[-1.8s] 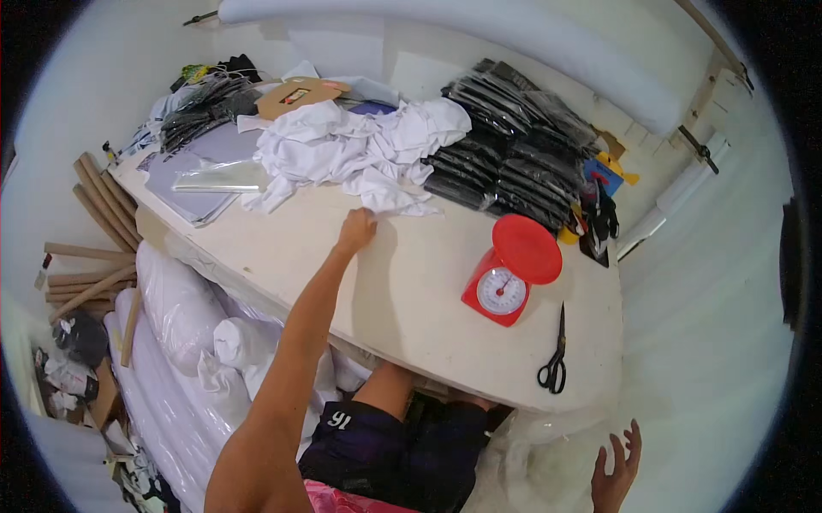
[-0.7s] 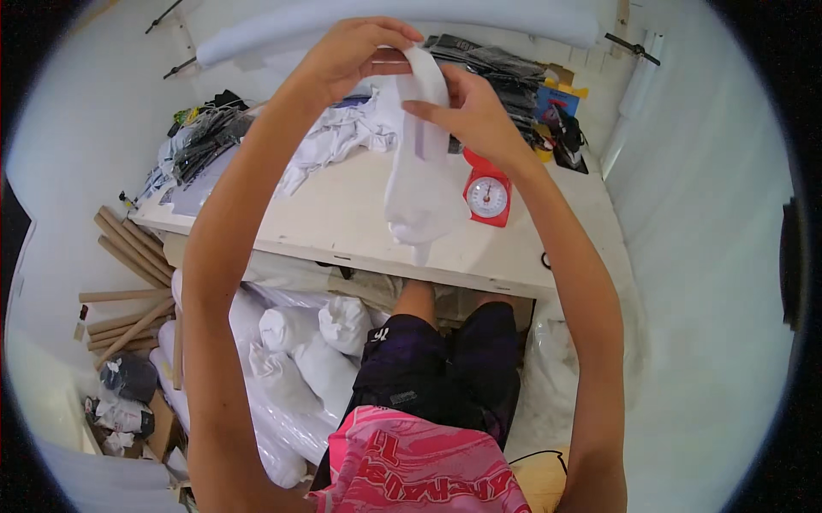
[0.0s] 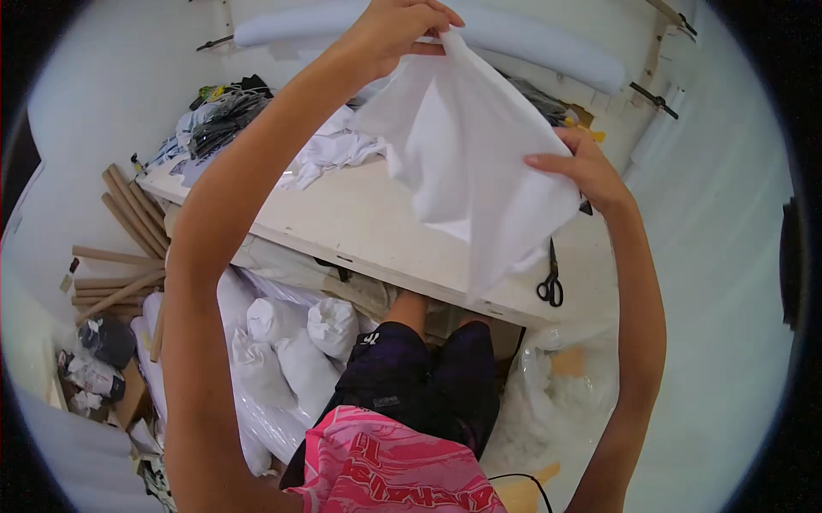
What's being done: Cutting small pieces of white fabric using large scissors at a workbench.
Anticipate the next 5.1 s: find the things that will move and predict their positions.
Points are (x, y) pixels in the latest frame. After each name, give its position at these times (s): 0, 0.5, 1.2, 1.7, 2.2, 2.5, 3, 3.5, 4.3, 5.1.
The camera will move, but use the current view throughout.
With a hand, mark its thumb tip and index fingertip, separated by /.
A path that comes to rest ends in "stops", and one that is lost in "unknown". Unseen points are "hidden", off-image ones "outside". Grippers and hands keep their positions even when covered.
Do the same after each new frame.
white fabric piece: (478, 167) (468, 125) (465, 393) (468, 390) (458, 393) (448, 402) (437, 420) (426, 436) (441, 419) (371, 338)
left hand: (446, 24)/(455, 25) (384, 12)/(391, 6) (459, 370)/(462, 373) (464, 375)/(466, 373) (457, 372)/(460, 373) (453, 375)/(459, 375) (450, 381)/(458, 382) (469, 401)/(475, 402) (424, 338)/(437, 344) (375, 389)/(383, 371)
right hand: (530, 163)/(528, 149) (582, 95)/(569, 83) (494, 352)/(500, 346) (482, 377)/(489, 364) (478, 378)/(482, 374) (476, 375)/(477, 373) (472, 389)/(471, 387) (482, 396)/(480, 393) (518, 410)/(500, 390) (281, 436)/(262, 411)

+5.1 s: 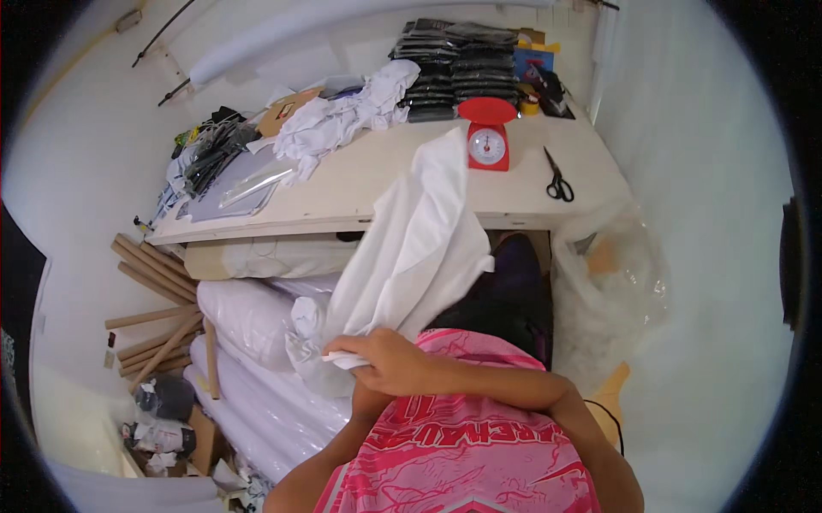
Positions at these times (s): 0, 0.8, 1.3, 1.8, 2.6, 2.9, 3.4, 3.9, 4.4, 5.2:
white fabric piece: (411, 250) (420, 294) (430, 272) (446, 245) (480, 271) (475, 277) (490, 299) (489, 281) (495, 287) (487, 280)
left hand: (430, 309)/(432, 289) (434, 316)/(434, 300) (495, 233)/(496, 219) (476, 215)/(486, 174) (418, 355)/(435, 332) (436, 277)/(425, 226) (541, 259)/(539, 246) (533, 240)/(526, 227) (529, 242)/(523, 230) (525, 225)/(521, 218)
right hand: (354, 364)/(330, 343) (384, 388)/(354, 373) (489, 318)/(476, 282) (509, 212)/(524, 183) (556, 142)/(558, 135) (517, 208)/(520, 196) (560, 238)/(564, 231) (539, 232)/(540, 209) (551, 217)/(551, 208) (540, 208)/(540, 207)

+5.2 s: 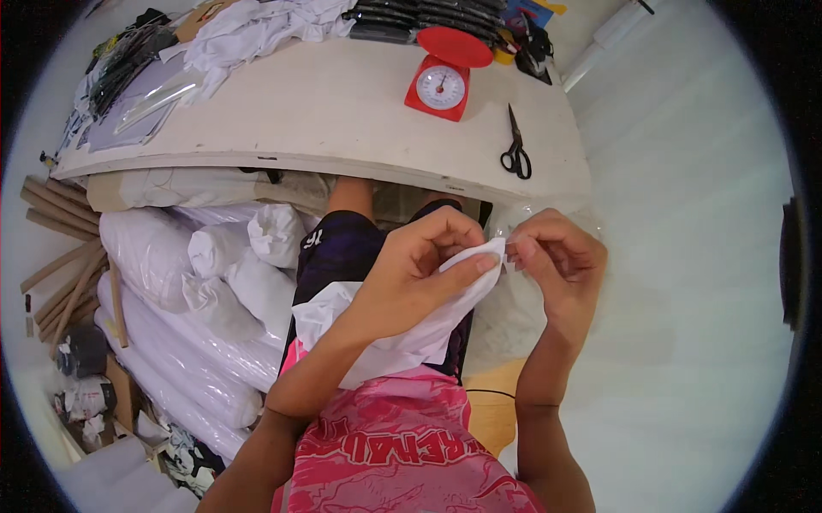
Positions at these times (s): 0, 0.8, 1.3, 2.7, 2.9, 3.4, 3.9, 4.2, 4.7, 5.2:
white fabric piece: (411, 340) (407, 335) (396, 306) (278, 334) (283, 334) (284, 334) (279, 336) (285, 333) (305, 333) (303, 335)
large black scissors: (516, 146) (516, 146) (506, 131) (373, 360) (381, 356) (354, 357) (340, 352) (450, 309) (565, 170) (578, 161)
left hand: (486, 265)/(483, 249) (457, 238)/(456, 219) (434, 228)/(429, 208) (427, 253)/(422, 233) (441, 270)/(440, 246) (444, 286)/(448, 260) (434, 272)/(436, 247) (446, 278)/(445, 252) (466, 313)/(470, 295) (460, 298)/(463, 279)
right hand: (517, 245)/(518, 243) (542, 179)/(543, 177) (506, 160)/(517, 165) (488, 308)/(546, 279) (492, 301)/(550, 289) (507, 295)/(547, 285) (526, 283)/(547, 297) (506, 329)/(529, 302) (471, 315)/(499, 241) (522, 268)/(535, 224)

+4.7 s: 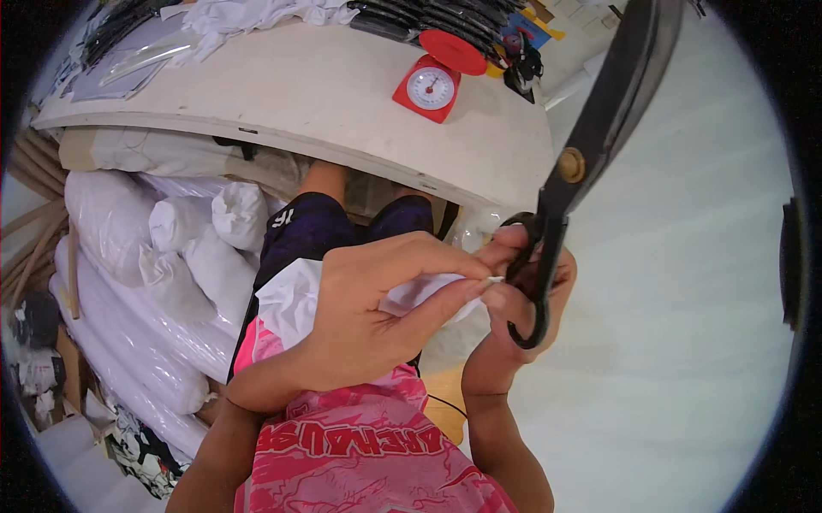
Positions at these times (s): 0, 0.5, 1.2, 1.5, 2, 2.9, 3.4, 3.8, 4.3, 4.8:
white fabric piece: (298, 298) (291, 301) (273, 302) (395, 284) (392, 289) (388, 290) (396, 298) (390, 299) (372, 342) (346, 350)
large black scissors: (569, 173) (592, 162) (573, 147) (556, 157) (579, 177) (584, 173) (555, 156) (570, 159) (496, 317) (472, 359)
left hand: (467, 290)/(475, 272) (460, 276)/(465, 259) (436, 259)/(434, 247) (436, 261)/(432, 246) (439, 263)/(440, 247) (429, 265)/(427, 255) (432, 285)/(430, 278) (421, 287)/(416, 282) (426, 311)/(423, 299) (403, 319)/(397, 308)
right hand: (472, 292)/(503, 227) (522, 254)/(532, 218) (518, 224)/(523, 188) (483, 265)/(502, 209) (470, 258)/(506, 211) (491, 244)/(516, 215) (464, 261)/(487, 211) (494, 240)/(508, 208) (486, 421)/(473, 362) (498, 457)/(475, 401)

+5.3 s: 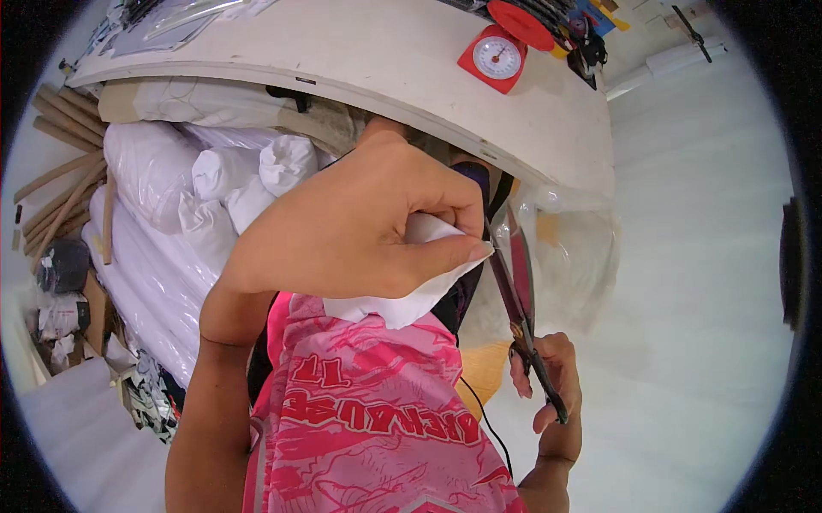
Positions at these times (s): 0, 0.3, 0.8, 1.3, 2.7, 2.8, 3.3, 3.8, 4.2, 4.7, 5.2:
white fabric piece: (405, 301) (403, 299) (399, 291) (395, 283) (432, 292) (438, 301) (416, 305) (447, 293) (494, 272) (564, 279) (418, 304)
large black scissors: (521, 327) (517, 321) (516, 315) (529, 311) (590, 229) (617, 203) (653, 212) (725, 221) (755, 267) (760, 371) (656, 274)
left hand: (464, 250)/(455, 239) (460, 253)/(451, 242) (465, 241)/(453, 228) (457, 235)/(445, 227) (524, 246)/(513, 231) (547, 232)/(543, 208) (564, 242)/(540, 215) (528, 259)/(527, 228) (475, 185)/(477, 172) (418, 132)/(414, 139) (457, 204)/(438, 196)
right hand: (533, 434)/(522, 377) (527, 427)/(525, 378) (524, 416)/(529, 376) (532, 402)/(537, 375) (537, 334)/(551, 307) (530, 298)/(554, 271) (539, 259)/(583, 260) (625, 252)/(659, 256) (665, 287)/(689, 289) (711, 356)/(711, 368) (598, 335)/(607, 321)

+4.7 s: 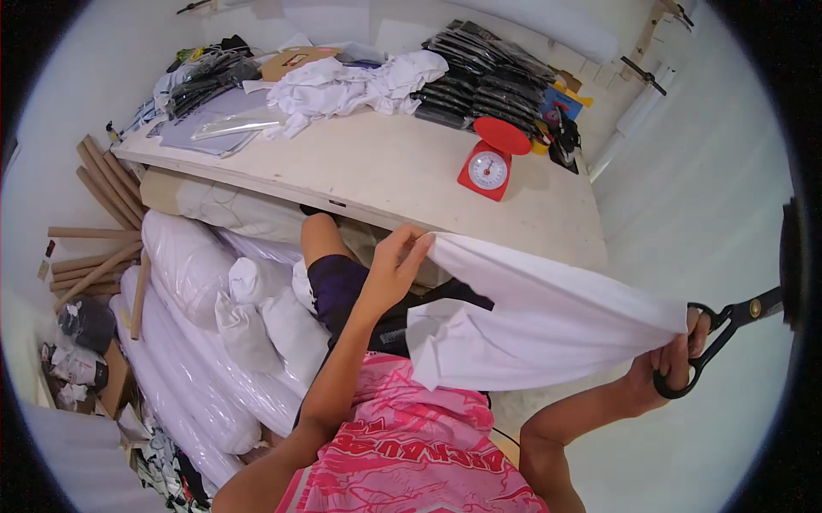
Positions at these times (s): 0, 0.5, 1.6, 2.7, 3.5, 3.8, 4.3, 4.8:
white fabric piece: (539, 321) (436, 357) (459, 354) (461, 351) (457, 345) (443, 348) stops
large black scissors: (738, 315) (621, 300) (575, 259) (596, 274) (586, 266) (522, 323) (492, 354) (478, 371)
left hand: (428, 241)/(425, 247) (457, 285)/(444, 280) (479, 318)/(484, 307) (472, 314)/(473, 305) (472, 297)/(478, 293) (449, 280)/(461, 281) (447, 285)/(463, 284) (453, 293)/(447, 278)
right hand: (681, 333)/(691, 344) (584, 361)/(593, 352) (508, 305)/(539, 308) (530, 309)/(553, 318) (521, 310)/(543, 310) (484, 387)/(500, 367) (463, 407)/(486, 386) (455, 428)/(466, 401)

